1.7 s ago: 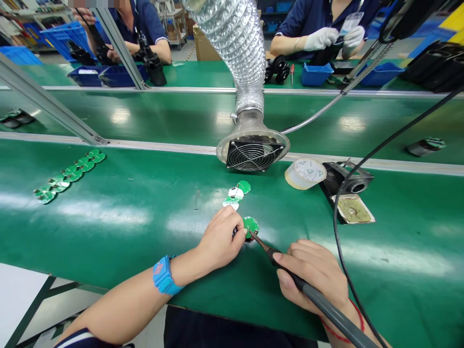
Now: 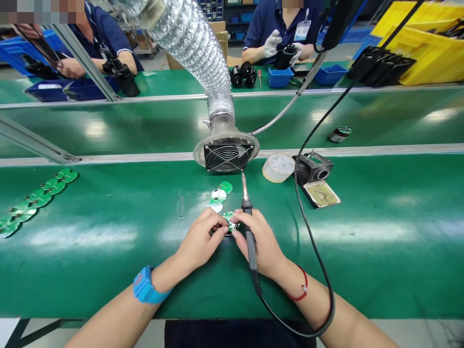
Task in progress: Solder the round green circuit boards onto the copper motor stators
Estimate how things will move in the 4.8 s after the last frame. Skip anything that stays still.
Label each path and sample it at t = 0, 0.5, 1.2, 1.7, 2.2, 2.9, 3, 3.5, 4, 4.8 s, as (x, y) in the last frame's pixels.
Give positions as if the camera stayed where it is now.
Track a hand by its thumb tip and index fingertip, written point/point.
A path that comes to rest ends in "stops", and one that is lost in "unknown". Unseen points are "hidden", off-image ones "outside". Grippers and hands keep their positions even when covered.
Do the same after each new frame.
soldering iron: (249, 233) (262, 236) (268, 270) (252, 285) (273, 249) (292, 214) (282, 218) (253, 232) (250, 234) (239, 235)
left hand: (224, 225)/(226, 231) (221, 228)/(220, 234) (218, 227)/(218, 235) (218, 227)/(218, 235) (218, 226)/(218, 234) (221, 223)/(227, 213) (222, 223)/(228, 216) (217, 227)/(224, 233) (229, 238)/(232, 209) (229, 235)/(231, 218)
right hand: (236, 229)/(229, 214) (249, 225)/(239, 211) (252, 257)/(243, 257) (240, 265)/(231, 266) unknown

